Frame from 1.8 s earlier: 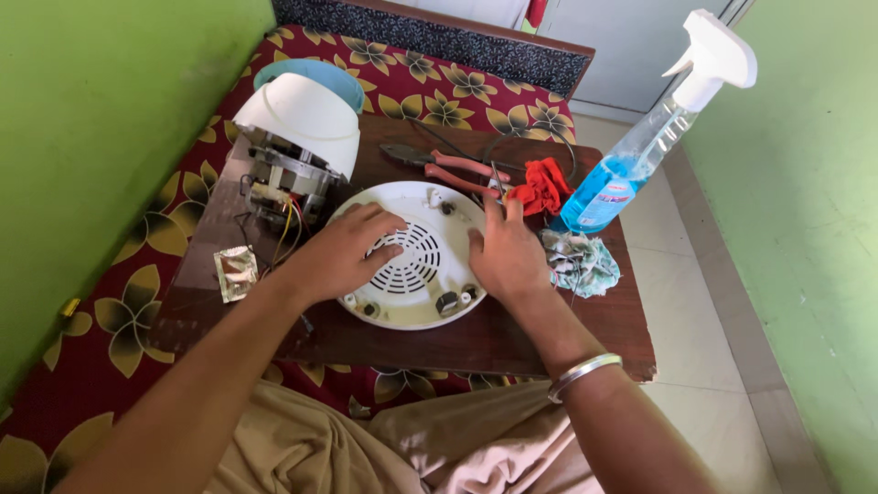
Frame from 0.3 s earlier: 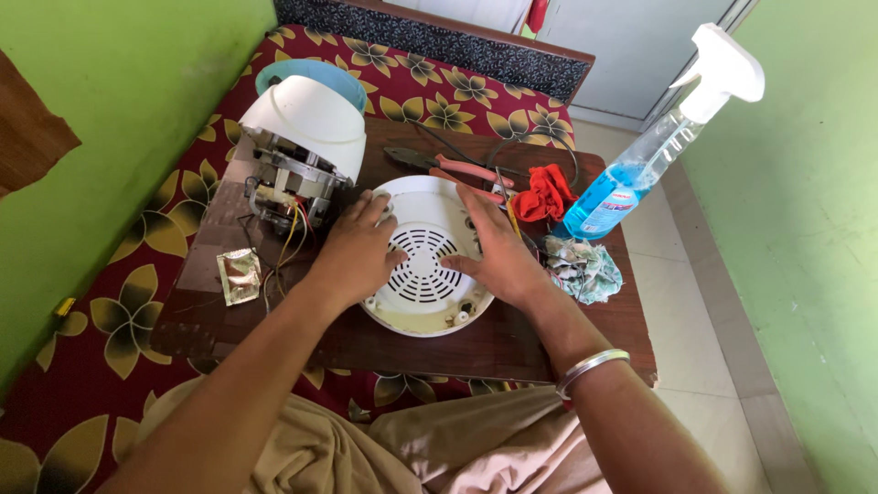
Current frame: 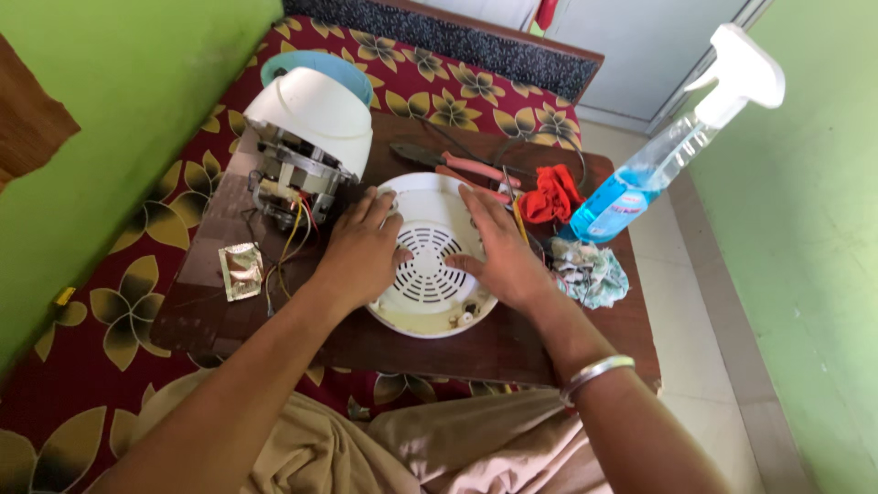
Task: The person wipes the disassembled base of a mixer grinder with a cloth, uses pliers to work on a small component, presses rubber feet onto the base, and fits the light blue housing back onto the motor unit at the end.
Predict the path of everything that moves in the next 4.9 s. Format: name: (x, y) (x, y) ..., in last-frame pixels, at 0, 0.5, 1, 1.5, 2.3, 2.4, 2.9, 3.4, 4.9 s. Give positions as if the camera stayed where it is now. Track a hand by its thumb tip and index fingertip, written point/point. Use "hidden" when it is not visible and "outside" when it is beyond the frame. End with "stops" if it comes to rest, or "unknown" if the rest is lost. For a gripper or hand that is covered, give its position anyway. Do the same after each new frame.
light blue mixer housing: (320, 71) (320, 71) (320, 71) (320, 71) (320, 71) (319, 75) outside outside (464, 297)
left hand: (409, 255)/(398, 222) (326, 188)/(296, 157) (292, 227)/(264, 199) (238, 153)/(232, 144) (287, 142)/(312, 138) (295, 148)/(306, 142) (227, 4)/outside outside/(239, 16) (343, 235)/(405, 253)
right hand: (447, 265)/(465, 186) (468, 232)/(483, 187) (472, 254)/(469, 231) (467, 245)/(465, 225) (470, 279)/(468, 262) (471, 281)/(469, 266) (472, 259)/(471, 243) (503, 176)/(524, 129) (492, 145)/(484, 179)

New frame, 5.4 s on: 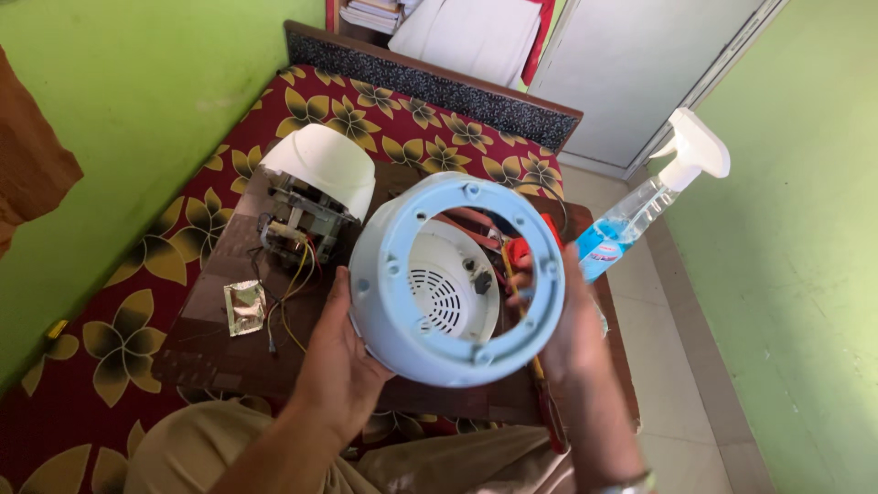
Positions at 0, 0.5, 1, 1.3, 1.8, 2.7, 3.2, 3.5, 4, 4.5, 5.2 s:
round white vented base plate: (439, 288) (439, 288) (439, 288) (439, 288) (439, 288) (439, 288) (438, 282) (432, 280) (410, 274) (412, 266) (438, 243)
light blue mixer housing: (457, 280) (449, 285) (438, 283) (434, 281) (433, 282) (435, 284) (440, 290) (435, 287) (410, 282) (411, 274) (439, 259)
left hand: (342, 277)/(389, 270) (363, 290)/(364, 247) (363, 295)/(355, 253) (361, 292)/(351, 254) (378, 297)/(352, 251) (371, 283)/(356, 245) (396, 323)/(357, 268) (379, 316)/(358, 269) (314, 249)/(340, 236) (360, 319)/(325, 302) (379, 279)/(353, 271)
right hand: (577, 247)/(532, 257) (549, 239)/(498, 233) (533, 239)/(495, 246) (526, 240)/(485, 239) (525, 241)/(487, 245) (519, 260)/(492, 263) (521, 230)/(478, 237) (511, 226)/(476, 229) (508, 289)/(483, 294) (501, 226)/(474, 214) (524, 232)/(513, 233)

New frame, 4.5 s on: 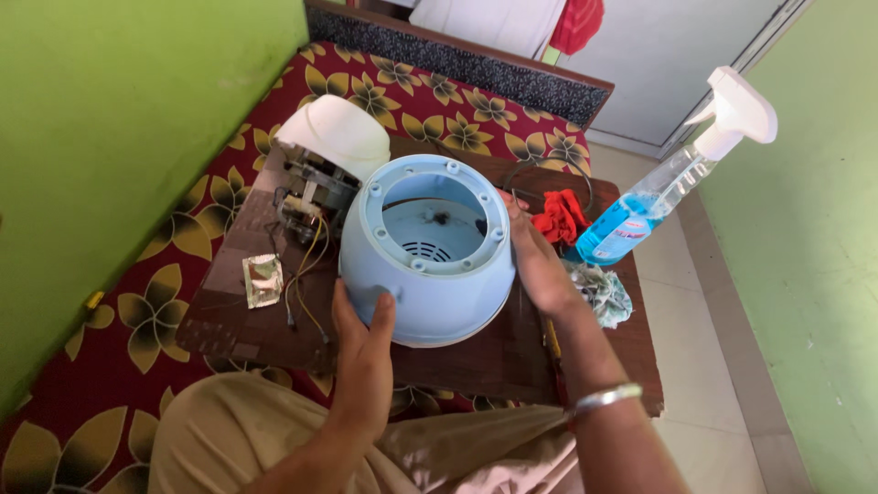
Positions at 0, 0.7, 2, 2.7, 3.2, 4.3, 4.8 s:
round white vented base plate: (428, 243) (455, 220) stops
light blue mixer housing: (427, 250) (457, 236) stops
motor unit with white cover and wires: (327, 162) (327, 162) (327, 162) (334, 164) (308, 133) outside (563, 80)
left hand: (377, 295)/(343, 279) (396, 256)/(371, 249) (386, 226)/(386, 210) (354, 207)/(257, 127) (338, 180)/(239, 104) (560, 79)/outside (530, 182)/outside
right hand: (521, 202)/(494, 191) (546, 208)/(535, 211) (537, 245)/(527, 247) (529, 250)/(548, 226) (530, 251)/(553, 222) (573, 92)/outside (514, 163)/(615, 86)

